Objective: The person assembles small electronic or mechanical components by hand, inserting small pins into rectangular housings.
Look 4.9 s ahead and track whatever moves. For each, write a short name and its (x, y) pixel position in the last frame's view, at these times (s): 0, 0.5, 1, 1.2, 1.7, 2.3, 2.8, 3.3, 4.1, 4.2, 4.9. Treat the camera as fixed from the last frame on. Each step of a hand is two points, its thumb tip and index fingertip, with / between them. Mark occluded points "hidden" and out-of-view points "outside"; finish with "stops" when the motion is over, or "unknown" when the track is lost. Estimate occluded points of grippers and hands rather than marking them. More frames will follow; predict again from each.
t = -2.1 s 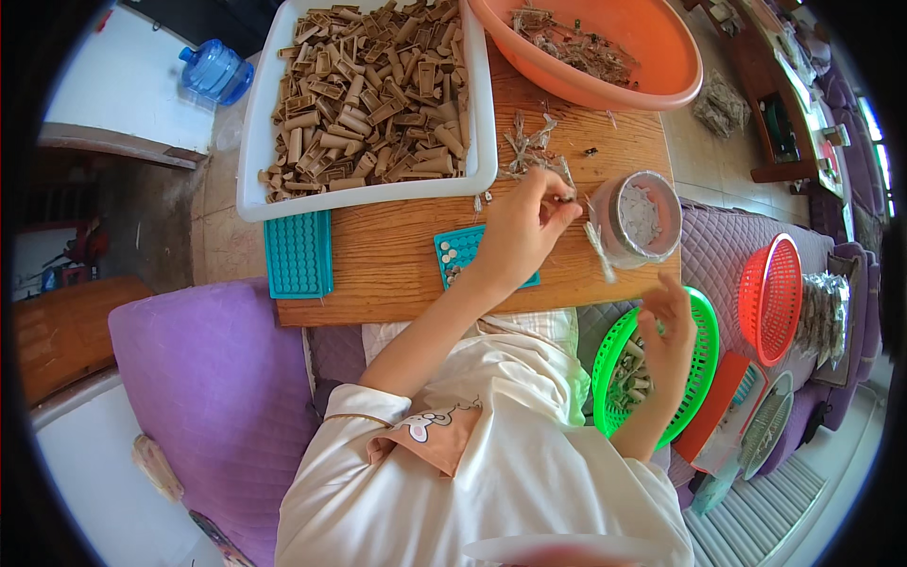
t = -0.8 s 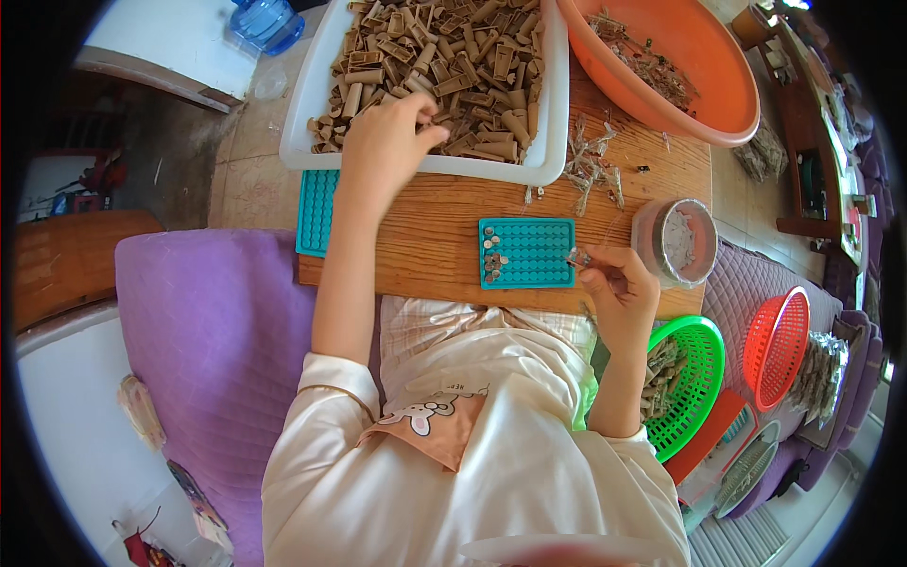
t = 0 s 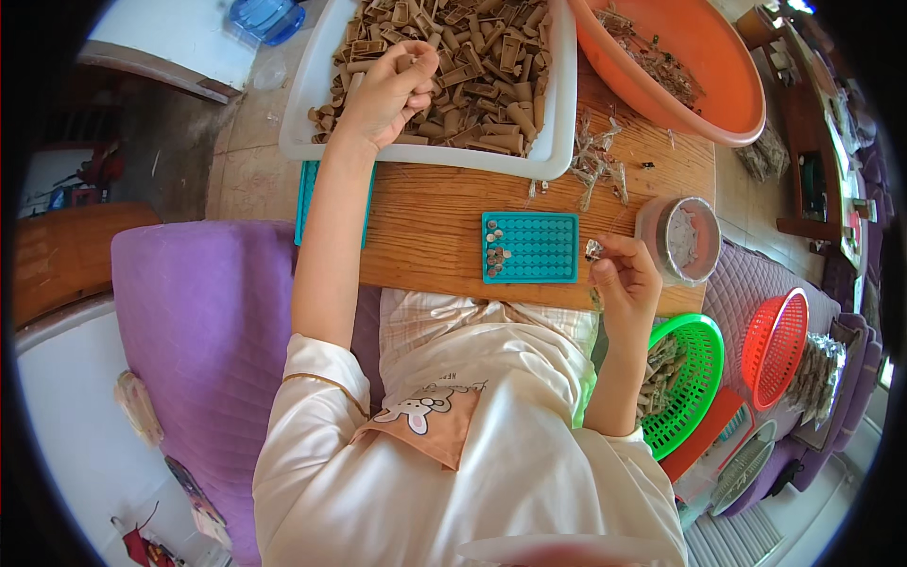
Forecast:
small circuit board with clear wire bundle: (592, 251) (590, 251) (587, 252) (587, 249) (571, 235) (568, 208) (541, 238) (532, 230) (505, 214) (505, 212) (502, 246)
brown plastic housing half: (407, 64) (413, 76) (415, 69) (424, 64) (436, 80) (520, 169) (526, 226) (531, 224) (506, 221) (507, 217) (501, 244)
left hand: (436, 60)/(432, 62) (438, 67)/(433, 74) (446, 82)/(417, 67) (444, 70)/(420, 48) (445, 86)/(447, 81) (520, 162)/(541, 147) (539, 260)/(542, 202) (540, 257)/(553, 208) (492, 207)/(503, 182) (488, 201)/(504, 178) (504, 256)/(505, 222)

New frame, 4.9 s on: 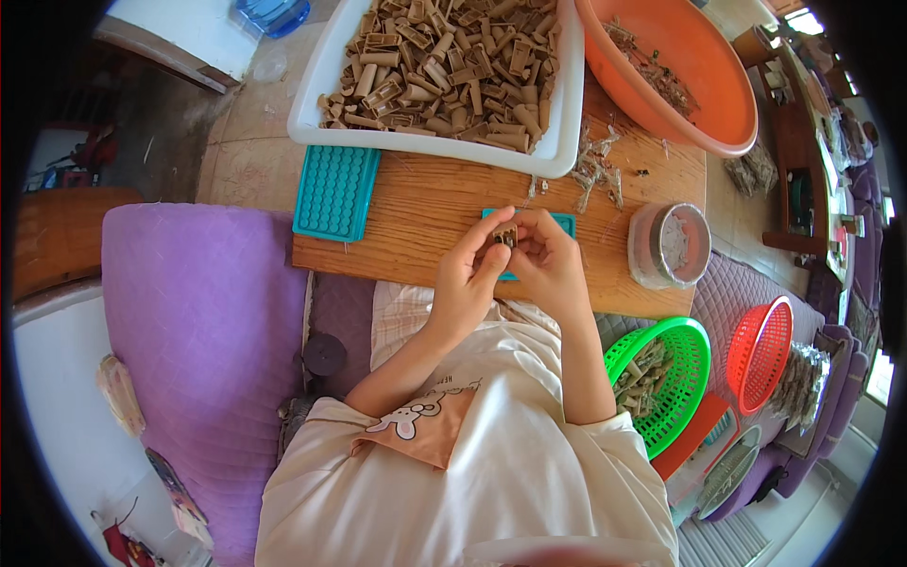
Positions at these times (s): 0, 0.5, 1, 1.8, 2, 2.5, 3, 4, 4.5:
small circuit board with clear wire bundle: (506, 240) (437, 228) (459, 247) (452, 270) (454, 269) (470, 269) (460, 273) (490, 284) hidden
brown plastic housing half: (505, 238) (439, 234) (459, 253) (450, 277) (453, 276) (469, 274) (458, 280) (488, 284) (473, 279)
left hand: (508, 250)/(510, 217) (439, 227)/(439, 202) (461, 254)/(465, 223) (450, 260)/(465, 255) (453, 264)/(466, 252) (477, 280)/(483, 261) (464, 269)/(474, 259) (492, 300)/(496, 280) (476, 271)/(491, 262)
right hand: (510, 249)/(511, 226) (516, 234)/(519, 213) (496, 250)/(495, 235) (500, 225)/(498, 213) (496, 224)/(495, 213) (485, 275)/(486, 268) (499, 236)/(494, 225) (497, 289)/(498, 263) (504, 74)/(516, 70)

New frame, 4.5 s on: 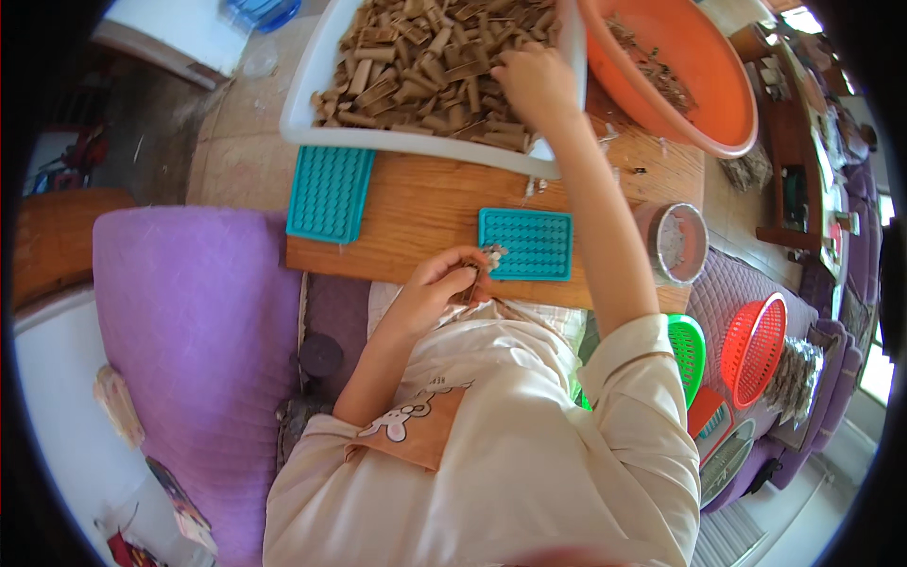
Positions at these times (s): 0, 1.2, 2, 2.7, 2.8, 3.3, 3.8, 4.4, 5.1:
small circuit board with clear wire bundle: hidden (543, 245) (533, 246) (524, 246) (525, 248) (537, 233) (566, 236) hidden hidden
brown plastic housing half: (469, 281) (543, 245) (532, 247) (523, 248) (525, 249) (536, 234) (563, 235) (557, 230) (546, 233)
brown plastic housing cover: hidden (617, 212) (825, 204) (838, 240) (838, 253) (770, 213) (575, 244) (565, 231) (552, 234)
silver button battery: hidden (545, 233) (533, 236) (522, 238) (524, 240) (536, 226) hidden hidden hidden
left hand: (472, 273)/(486, 263) (536, 226)/(552, 212) unknown
right hand: (499, 70)/(511, 67) (608, 233)/(608, 211) (830, 214)/(845, 220) (840, 238)/(839, 241) (840, 256)/(837, 257) (764, 231)/(761, 219) (576, 269)/(587, 247) (544, 260)/(547, 255) (660, 238)/(665, 229)

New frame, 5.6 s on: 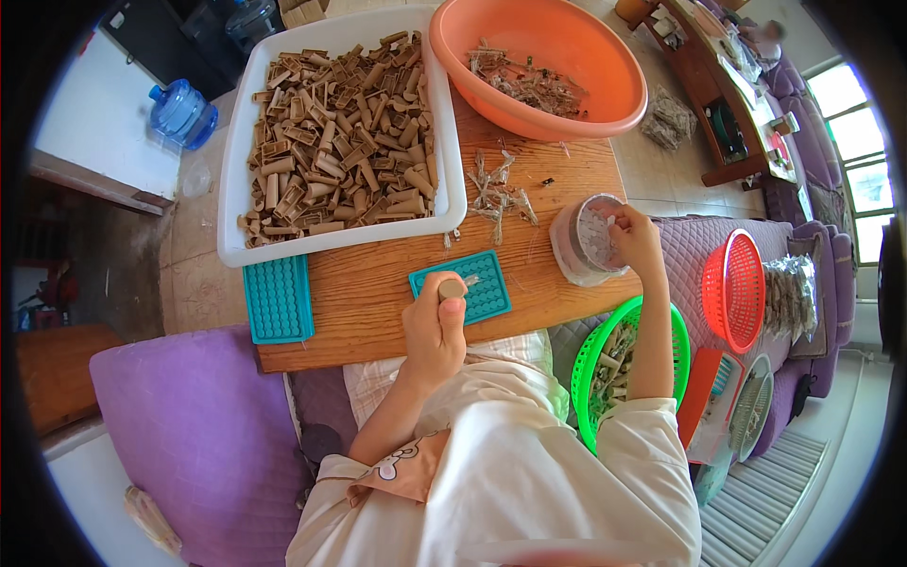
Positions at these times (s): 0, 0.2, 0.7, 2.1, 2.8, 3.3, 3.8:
small circuit board with clear wire bundle: (469, 282) (465, 278) (431, 264) hidden hidden hidden hidden
brown plastic housing half: (449, 292) (451, 285) (461, 295) hidden outside (494, 270) (505, 305)
brown plastic housing cover: (455, 291) (457, 284) (467, 293) hidden outside (500, 270) (511, 305)
small clear plastic tab: (611, 221) (614, 223) (627, 218) (587, 236) (597, 229) (579, 242) (550, 264)
left hand: (455, 293)/(461, 289) (461, 286)/(460, 283) (483, 297)/(466, 276) (272, 39)/(275, 19) (394, 7)/outside (539, 286)/(524, 217) (551, 326)/(524, 222)
right hand: (615, 227)/(616, 217) (617, 230)/(613, 220) (627, 215)/(624, 216) (595, 232)/(589, 236) (603, 228)/(598, 228) (592, 237)/(584, 237) (570, 252)/(562, 251)

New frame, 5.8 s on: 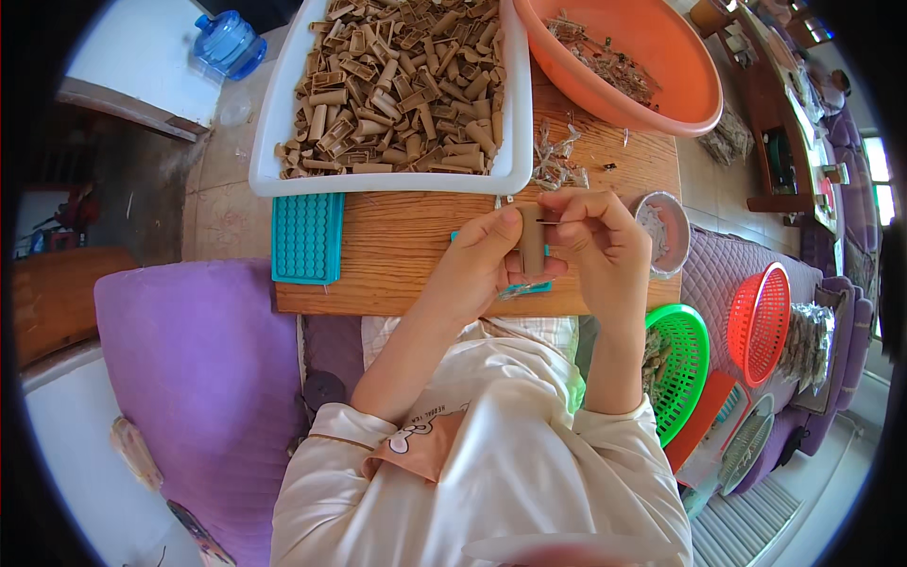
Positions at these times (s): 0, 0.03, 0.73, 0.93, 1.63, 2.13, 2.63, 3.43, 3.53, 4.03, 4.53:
small circuit board with clear wire bundle: (519, 289) (518, 289) (512, 296) (514, 293) (513, 277) (549, 214) (502, 257) (529, 291) (511, 291) (631, 277) hidden
brown plastic housing half: (529, 240) (528, 240) (527, 252) (524, 251) (532, 239) (553, 290) (535, 312) (557, 299) (550, 294) (644, 306) hidden
brown plastic housing cover: (533, 240) (532, 240) (531, 251) (529, 251) (536, 240) (558, 292) (541, 311) (562, 299) (556, 294) (650, 306) hidden
left hand: (505, 203)/(549, 222) (505, 201)/(549, 220) (505, 212)/(553, 227) (506, 213)/(547, 228) (528, 224)/(542, 223) (536, 352)/(501, 272) (553, 322)/(562, 285) (579, 313)/(573, 289) (574, 304)/(567, 284) (570, 279)/(555, 219) (344, 133)/(338, 120)
right hand: (557, 221)/(561, 215) (557, 221)/(561, 215) (555, 230)/(557, 229) (545, 229)/(546, 228) (555, 214)/(555, 204) (584, 288)/(533, 262) (524, 318)/(517, 310) (586, 316)/(549, 313) (581, 308)/(549, 306) (670, 317)/(642, 295) (654, 385)/(653, 389)

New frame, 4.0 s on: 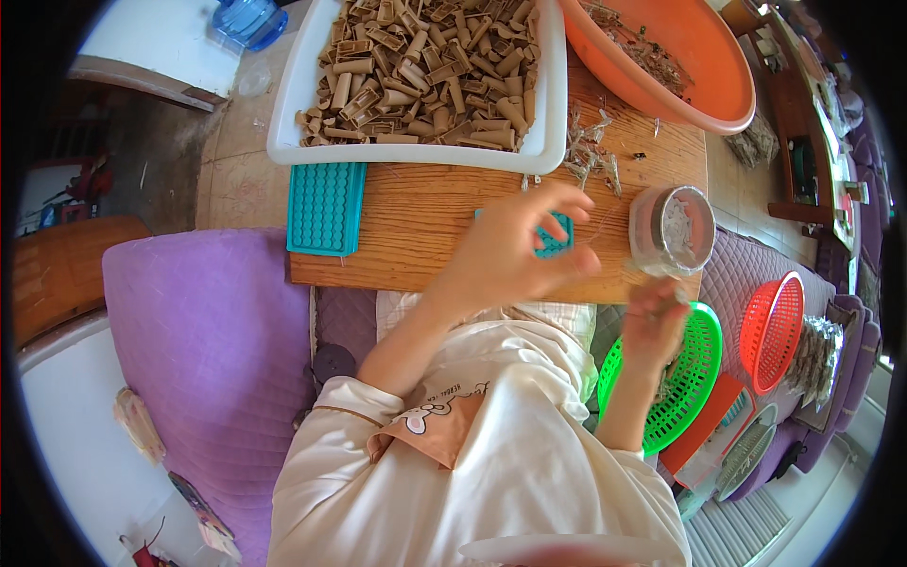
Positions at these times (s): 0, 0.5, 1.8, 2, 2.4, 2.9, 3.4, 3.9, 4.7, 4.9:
brown plastic housing half: hidden hidden (454, 206) (463, 213) (447, 224) (436, 212) (469, 224) (466, 277) (495, 258) (487, 253)
small circuit board with clear wire bundle: hidden hidden (685, 121) (723, 126) (714, 132) (715, 127) (594, 199) (507, 262) (501, 266) (490, 259)
left hand: (598, 266)/(585, 204) (365, 104)/(359, 90) (450, 205)/(478, 210) (457, 202)/(487, 207) (436, 210)/(469, 215) (424, 202)/(458, 206) (458, 222)/(484, 202) (497, 268)/(496, 255) (495, 279)/(496, 231) (480, 265)/(487, 220)
right hand: (691, 314)/(664, 289) (664, 381)/(662, 384) (689, 128)/(688, 117) (736, 141)/(737, 131) (689, 130)/(692, 118) (712, 130)/(712, 122) (600, 203)/(585, 190) (510, 275)/(516, 255) (513, 277)/(517, 268) (507, 284)/(507, 274)

